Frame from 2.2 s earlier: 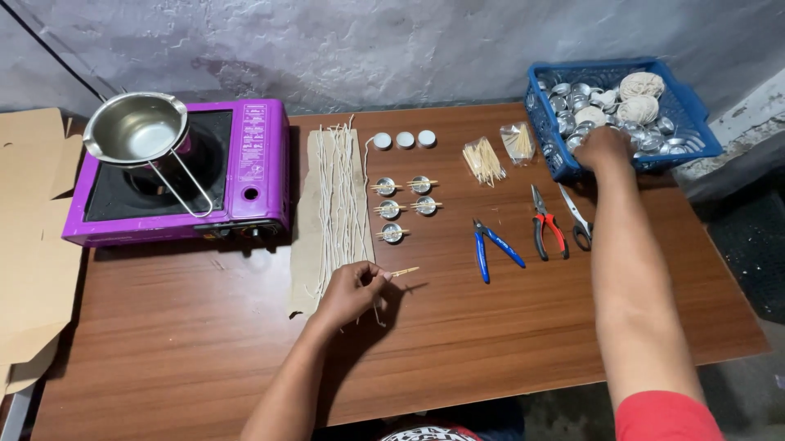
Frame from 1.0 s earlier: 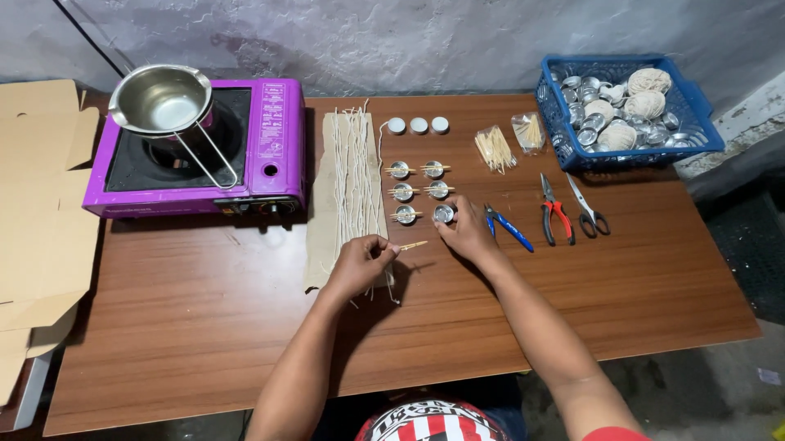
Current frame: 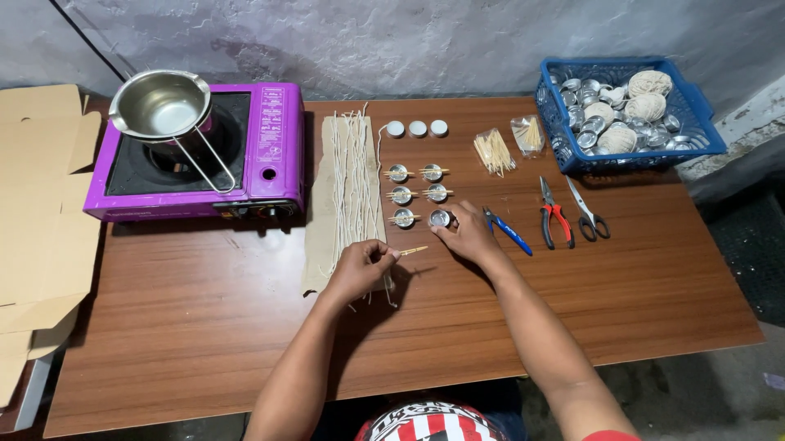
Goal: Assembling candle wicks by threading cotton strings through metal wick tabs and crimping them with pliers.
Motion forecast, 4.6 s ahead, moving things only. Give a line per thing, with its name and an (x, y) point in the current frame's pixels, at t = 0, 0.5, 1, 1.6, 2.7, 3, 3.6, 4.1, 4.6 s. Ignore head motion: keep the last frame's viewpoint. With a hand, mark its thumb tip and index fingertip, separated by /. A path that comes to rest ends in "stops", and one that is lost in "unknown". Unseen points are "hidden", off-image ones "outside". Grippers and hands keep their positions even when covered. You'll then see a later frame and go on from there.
toothpick wick holder: (411, 251) (412, 251) (420, 260) (417, 254) (427, 243) (446, 218) stops
left hand: (399, 260)/(398, 262) (397, 260)/(397, 265) (405, 265)/(404, 270) (400, 262)/(401, 266) (403, 258)/(402, 261) (385, 239)/(385, 238) (388, 243)/(387, 246) stops
right hand: (437, 230)/(441, 204) (447, 235)/(446, 218) (433, 258)/(429, 253) (438, 237)/(438, 223) (441, 241)/(440, 238) (462, 219)/(461, 215) (462, 219)/(460, 211) (441, 231)/(450, 208) (442, 231)/(449, 206)

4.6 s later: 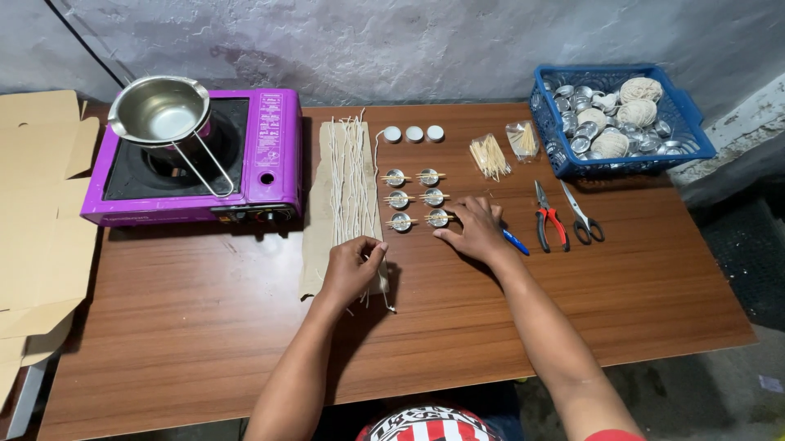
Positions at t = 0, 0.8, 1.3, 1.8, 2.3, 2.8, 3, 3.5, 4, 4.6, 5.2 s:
black-handled scissors: (580, 217) (580, 217) (580, 217) (580, 217) (580, 217) (582, 216) (584, 221) (593, 223) (584, 215) (444, 293) (416, 300)
left hand: (381, 247)/(382, 249) (350, 272)/(348, 267) (348, 269)/(344, 263) (347, 264)/(342, 264) (348, 254)/(350, 248) (363, 262)/(361, 252) (370, 265)/(364, 257) (368, 262)/(363, 258) (370, 263)/(362, 254) (378, 263)/(376, 261) (394, 273)/(390, 271)
right hand: (438, 234)/(445, 210) (461, 266)/(463, 257) (464, 264)/(465, 258) (536, 235)/(534, 226) (569, 233)/(569, 223) (586, 231)/(597, 217) (588, 234)/(594, 224) (587, 242)/(592, 234) (576, 235)/(588, 218) (448, 308)/(439, 295) (417, 317)/(412, 304)

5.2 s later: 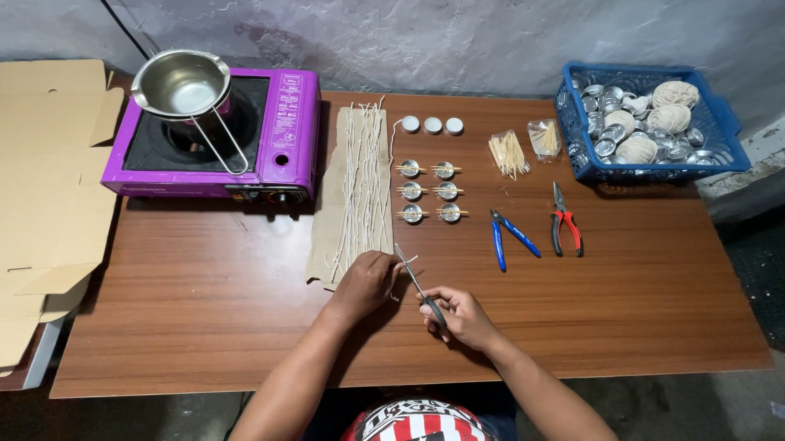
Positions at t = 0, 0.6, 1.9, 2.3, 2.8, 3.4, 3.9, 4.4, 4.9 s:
black-handled scissors: (423, 294) (425, 295) (466, 273) (591, 221) (602, 217) stops
left hand: (403, 265)/(399, 263) (405, 270)/(402, 269) (364, 247)/(366, 242) (355, 247)/(355, 236) (354, 243)/(354, 235) stops
right hand: (423, 311)/(418, 298) (422, 313)/(418, 301) (464, 301)/(460, 268) (583, 237)/(593, 230) (606, 229)/(603, 218) (527, 190)/(529, 185) (521, 176)/(520, 174) (522, 173)/(519, 174) (535, 197)/(535, 199)

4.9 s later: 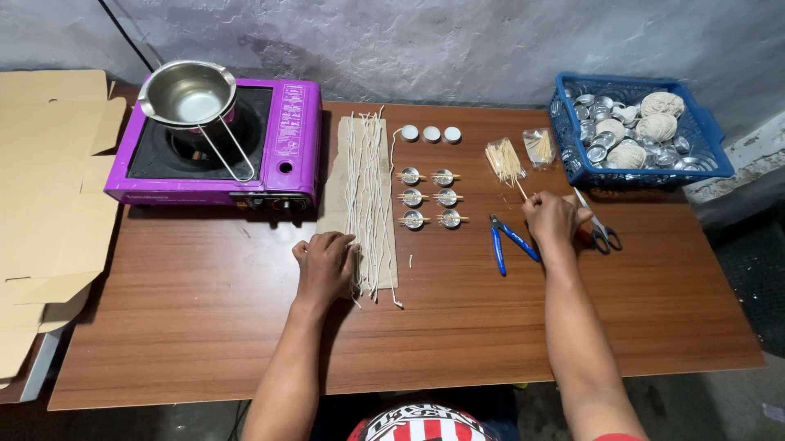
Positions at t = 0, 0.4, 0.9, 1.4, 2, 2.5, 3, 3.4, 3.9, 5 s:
wooden toothpick: (521, 191) (522, 198) (445, 280) (421, 260) (417, 260) (418, 260) (424, 269) stops
wooden toothpick: hidden hidden hidden hidden hidden (526, 194) (423, 259) (425, 267) stops
left hand: (354, 246)/(354, 239) (365, 250)/(368, 241) (432, 282)/(432, 280) (404, 266)/(406, 261) (402, 265)/(401, 262) (402, 264)/(403, 258) (411, 267)/(415, 260) (412, 268)/(414, 262) (414, 271)/(414, 266) (415, 276)/(416, 269)
right hand: (531, 203)/(531, 205) (526, 214)/(530, 215) (453, 281)/(460, 279) (516, 193)/(517, 191) (512, 184)/(513, 184) (530, 205)/(534, 201) (439, 268)/(431, 261) (439, 269)/(432, 265) (435, 269)/(429, 265) (430, 269)/(428, 266)

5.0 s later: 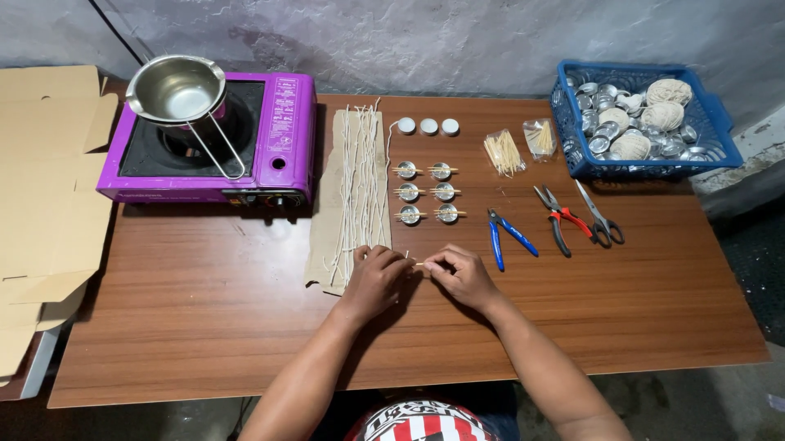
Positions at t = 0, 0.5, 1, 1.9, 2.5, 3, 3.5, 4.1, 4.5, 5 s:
wooden toothpick: (418, 265) (417, 266) (418, 264) (413, 256) (417, 262) (418, 259) (420, 265) (420, 287) (418, 288) (412, 273)
wooden toothpick: (420, 263) (418, 265) (419, 264) (414, 256) (418, 260) (420, 258) (421, 263) (422, 285) (419, 287) (413, 272)
left hand: (412, 272)/(412, 265) (406, 270)/(410, 263) (407, 268)/(411, 261) (411, 262)/(410, 259) (412, 267)/(412, 263) (411, 267)/(411, 262) (411, 270)/(414, 266) (412, 288)/(410, 288) (412, 290)/(411, 290) (410, 275)/(411, 275)
right hand: (427, 264)/(425, 262) (421, 267)/(419, 264) (437, 257)/(436, 253) (443, 255)/(438, 251) (428, 260)/(425, 256) (423, 270)/(420, 266) (421, 275)/(419, 271) (423, 280)/(416, 284) (422, 279)/(422, 284) (416, 277)/(413, 275)

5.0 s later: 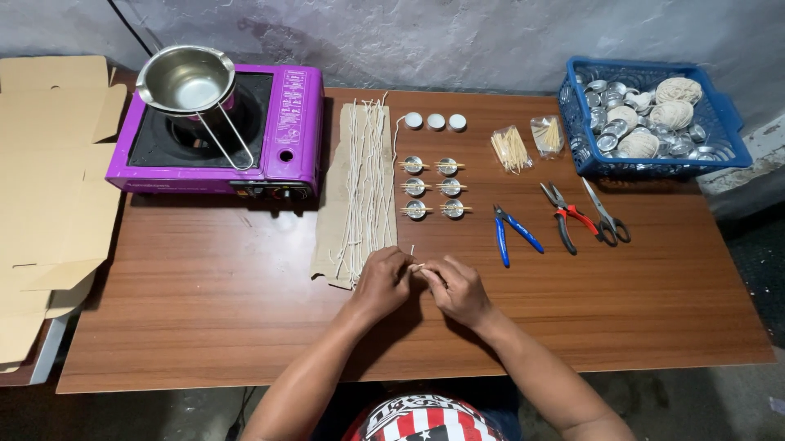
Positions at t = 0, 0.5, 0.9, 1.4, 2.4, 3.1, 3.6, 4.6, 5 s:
blue-handled cutters: (510, 232) (510, 232) (510, 232) (510, 232) (510, 232) (508, 240) (445, 286) stops
wooden toothpick: (417, 267) (421, 263) (425, 282) (421, 286) (424, 259) (419, 250) stops
wooden toothpick: (418, 266) (422, 261) (426, 281) (423, 285) (425, 258) (420, 249) stops
left hand: (415, 269)/(416, 269) (414, 264)/(416, 264) (418, 284)/(417, 285) (418, 290)/(413, 293) (416, 264)/(418, 261) (415, 258)/(416, 254) (409, 252)/(411, 247) stops
right hand: (421, 271)/(419, 268) (428, 272)/(426, 271) (428, 276)/(422, 277) (425, 284)/(428, 283) (458, 255)/(459, 245) (514, 242)/(499, 218) (462, 274)/(425, 279) (449, 277)/(425, 280) (445, 279)/(423, 278)

